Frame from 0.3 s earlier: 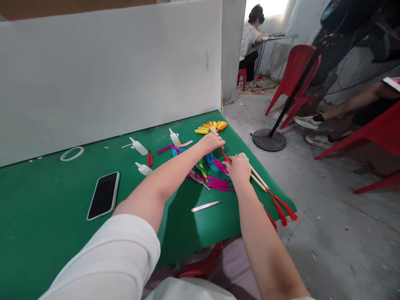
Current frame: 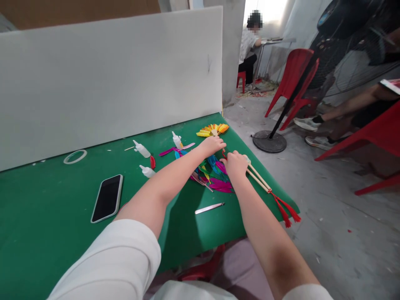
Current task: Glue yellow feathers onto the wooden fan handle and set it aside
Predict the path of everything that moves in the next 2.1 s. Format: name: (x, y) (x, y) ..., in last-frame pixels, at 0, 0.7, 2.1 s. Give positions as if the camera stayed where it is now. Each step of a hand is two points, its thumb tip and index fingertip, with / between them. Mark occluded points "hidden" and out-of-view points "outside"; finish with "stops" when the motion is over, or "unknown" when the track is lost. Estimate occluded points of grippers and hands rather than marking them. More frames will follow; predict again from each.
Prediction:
yellow feather fan with wooden handle and red tassel: (215, 133) (213, 134) (207, 137)
left hand: (221, 147)/(222, 147) (219, 146)/(221, 147) (146, 198)/(153, 190)
right hand: (223, 159)/(228, 159) (228, 157)/(228, 165) (223, 149)/(224, 149)

